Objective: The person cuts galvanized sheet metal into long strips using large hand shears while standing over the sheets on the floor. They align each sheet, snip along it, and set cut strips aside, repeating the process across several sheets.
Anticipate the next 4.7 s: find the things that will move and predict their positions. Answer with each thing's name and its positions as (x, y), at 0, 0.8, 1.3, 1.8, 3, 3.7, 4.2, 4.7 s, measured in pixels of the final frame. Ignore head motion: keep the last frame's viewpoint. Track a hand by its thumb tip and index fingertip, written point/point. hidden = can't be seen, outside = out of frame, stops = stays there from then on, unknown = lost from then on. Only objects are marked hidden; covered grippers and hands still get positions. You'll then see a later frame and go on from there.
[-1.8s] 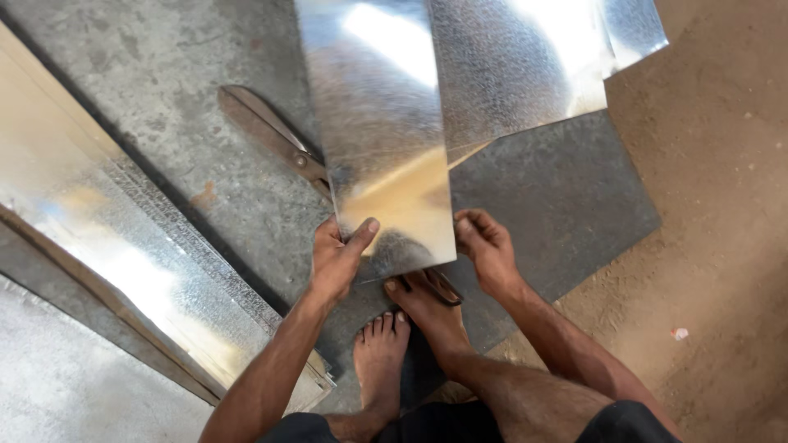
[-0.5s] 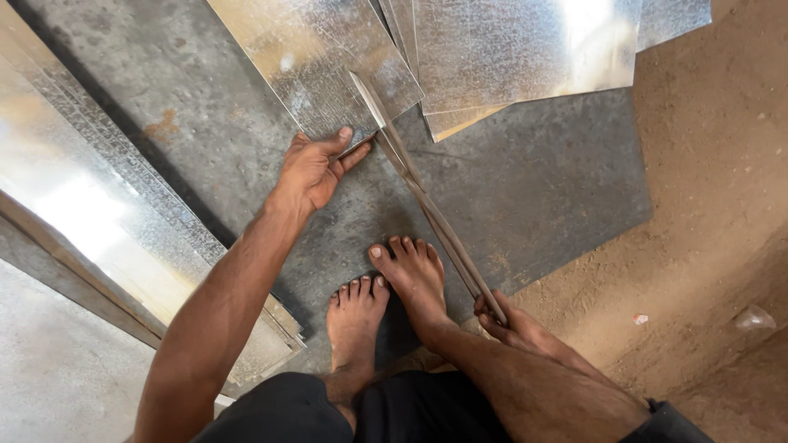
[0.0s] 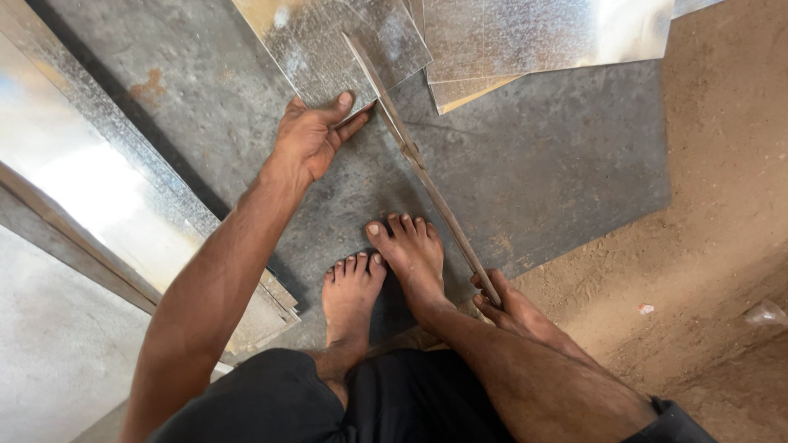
large rusty hand shears: (421, 175) (396, 160) (416, 167) (452, 187) (422, 190) (392, 183) (393, 186) (393, 190)
narrow galvanized metal sheet: (335, 39) (282, 2) outside outside outside outside outside outside
left hand: (347, 95)/(315, 87) (317, 73)/(313, 59) (337, 73)/(329, 58) (334, 89)/(321, 75) (330, 96)/(327, 85) (298, 91)/(293, 77) (291, 81)/(286, 73) (317, 130)/(305, 120)
right hand: (473, 296)/(471, 285) (458, 286)/(459, 273) (473, 290)/(473, 278) (513, 303)/(512, 283) (492, 316)/(489, 297) (460, 305)/(466, 286) (458, 303)/(469, 310) (462, 309)/(461, 306)

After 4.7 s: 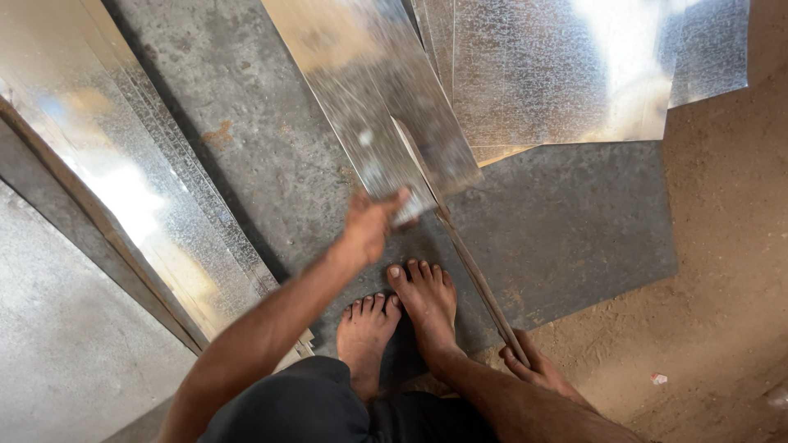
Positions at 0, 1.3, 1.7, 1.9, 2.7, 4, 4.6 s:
large rusty hand shears: (456, 240) (459, 244) (450, 223) (452, 218) (430, 157) (423, 133) (409, 92)
narrow galvanized metal sheet: (369, 89) (384, 113) (387, 130) (389, 133) (405, 151) (413, 152) (447, 126)
left hand: (404, 186)/(392, 177) (410, 184)/(401, 180) (422, 219)/(421, 211) (422, 213)/(421, 203) (443, 261)/(446, 255) (459, 278)/(462, 273) (470, 300)/(473, 294)
right hand: (504, 352)/(502, 351) (503, 367)/(510, 376) (499, 345)/(504, 344) (502, 338)/(514, 352) (493, 309)/(498, 271) (472, 261)/(471, 238) (467, 231)/(471, 223)

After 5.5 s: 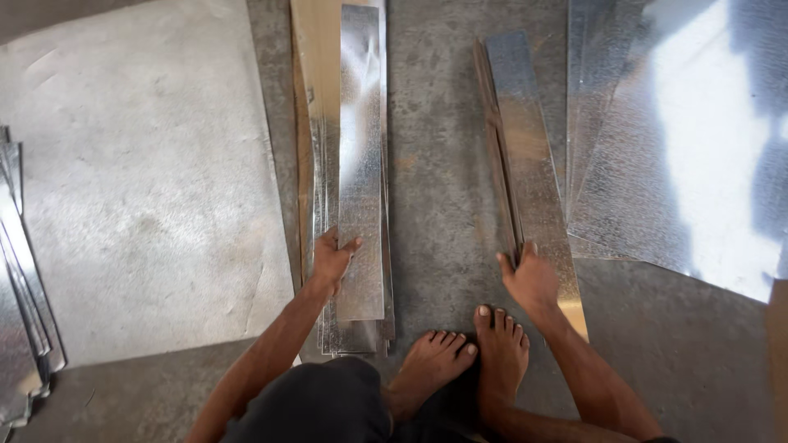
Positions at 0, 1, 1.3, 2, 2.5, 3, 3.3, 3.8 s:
large rusty hand shears: (500, 154) (477, 199) stops
narrow galvanized metal sheet: (537, 178) (532, 178) (532, 182) (391, 170) (341, 148) stops
long galvanized metal strip: (359, 162) (365, 189) (358, 185) (345, 181) hidden hidden hidden hidden
wide scored galvanized metal sheet: (696, 135) (696, 135) (696, 135) (696, 135) (696, 135) (655, 186) (672, 172) (607, 174)
left hand: (365, 231)/(347, 216) (362, 247)/(350, 238) (360, 248)/(341, 239) (342, 240)/(340, 237) (333, 244)/(322, 225) (375, 271)/(351, 234) (448, 240)/(446, 214) (504, 205)/(502, 207)
right hand: (499, 254)/(523, 256) (528, 309)/(570, 275) (549, 281)/(556, 283) (396, 256)/(395, 250) (425, 261)/(431, 245) (699, 261)/(687, 267) (721, 251)/(712, 253) (603, 303)/(587, 307)

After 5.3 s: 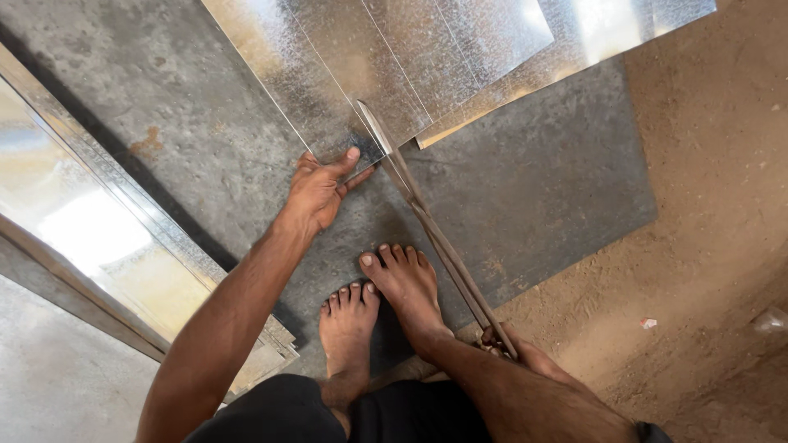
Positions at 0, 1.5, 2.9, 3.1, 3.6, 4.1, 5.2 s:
large rusty hand shears: (428, 224) (422, 218) (381, 161) (374, 157) (335, 116) (315, 94) hidden
wide scored galvanized metal sheet: (376, 49) (380, 62) (370, 76) (357, 68) (348, 62) (332, 36) (365, 16)
left hand: (358, 150)/(343, 141) (364, 170)/(359, 173) (355, 180)/(357, 178) (352, 191)/(353, 189) (337, 191)/(341, 199) (335, 176)/(329, 190) (334, 199)/(345, 200)
right hand: (380, 275)/(375, 260) (488, 330)/(495, 333) (477, 291)/(467, 266) (471, 286)/(463, 256) (422, 246)/(432, 215) (417, 226)/(417, 202) (356, 160)/(354, 146)

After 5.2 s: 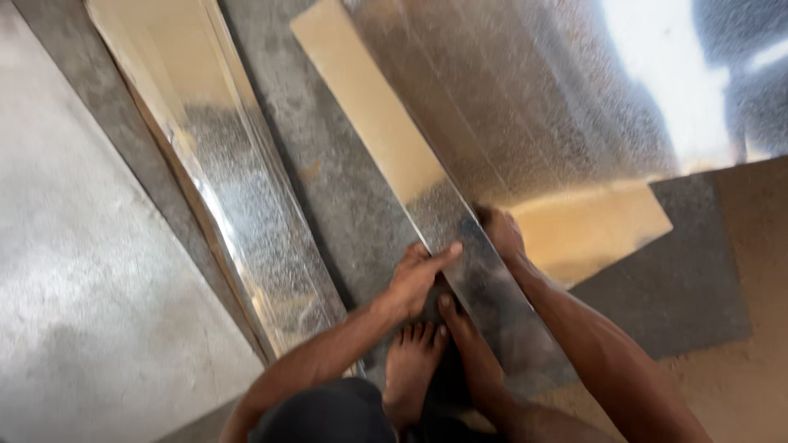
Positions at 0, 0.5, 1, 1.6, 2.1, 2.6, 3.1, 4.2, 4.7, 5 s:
large rusty hand shears: hidden (420, 184) (416, 216) (416, 216) (481, 259) (509, 277) (502, 272) (501, 271) (502, 272) (497, 266)
wide scored galvanized metal sheet: (511, 117) (511, 117) (511, 117) (466, 132) (468, 113) (471, 135) (477, 141) (478, 151) (474, 160) (476, 169)
long galvanized metal strip: (421, 191) (271, 179) (245, 189) stops
left hand: (456, 246)/(462, 249) (293, 235)/(271, 224) (307, 290)/(258, 268) (434, 248)/(447, 245) (429, 165)/(429, 167) (454, 200)/(441, 189) (459, 202)/(447, 192) (467, 237)/(457, 230) (480, 273)/(471, 262) (460, 241)/(459, 242)
right hand: (467, 223)/(466, 213) (460, 310)/(488, 300) (623, 275)/(624, 273) (515, 306)/(518, 302) (521, 348)/(542, 332) (463, 319)/(463, 309) (459, 315)/(458, 304) (546, 392)/(542, 384) (543, 383)/(542, 382) (535, 380)/(546, 390)

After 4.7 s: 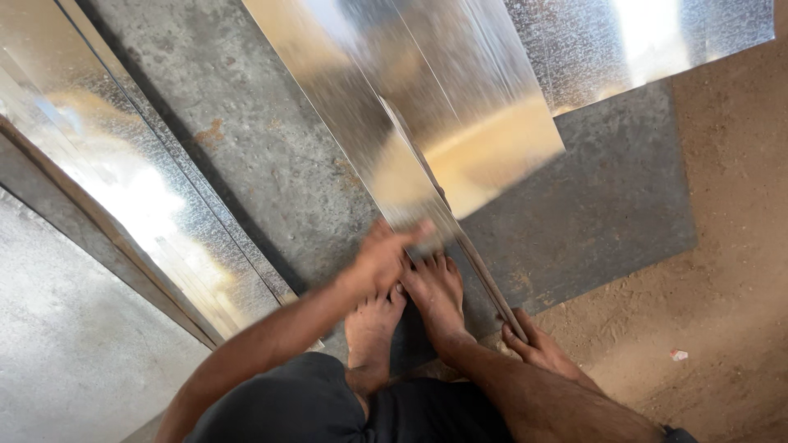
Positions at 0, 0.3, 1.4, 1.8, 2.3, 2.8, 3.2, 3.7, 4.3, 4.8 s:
large rusty hand shears: (453, 221) (448, 215) (416, 168) (407, 157) (379, 122) (357, 78) (348, 57) (346, 94) (345, 138) (350, 169)
wide scored galvanized metal sheet: (406, 92) (411, 103) (400, 92) (395, 86) (389, 81) (387, 62) (385, 68) (423, 61) (423, 61) (411, 51)
long galvanized metal strip: hidden hidden hidden hidden hidden hidden hidden (340, 151) (142, 172) (132, 174)
left hand: (427, 227)/(417, 216) (400, 195)/(401, 195) (413, 225)/(415, 216) (404, 211)/(402, 214) (395, 218)/(381, 240) (393, 222)/(398, 222) (398, 217)/(402, 208) (395, 231)/(400, 226) (209, 264)/(197, 247) (203, 296)/(185, 285)
right hand: (503, 328)/(503, 324) (496, 323)/(508, 330) (490, 308)/(489, 269) (478, 290)/(472, 277) (453, 254)/(456, 243) (428, 201)/(429, 177) (421, 208)/(421, 191) (398, 173)/(405, 156) (413, 288)/(441, 272) (548, 221)/(553, 216)

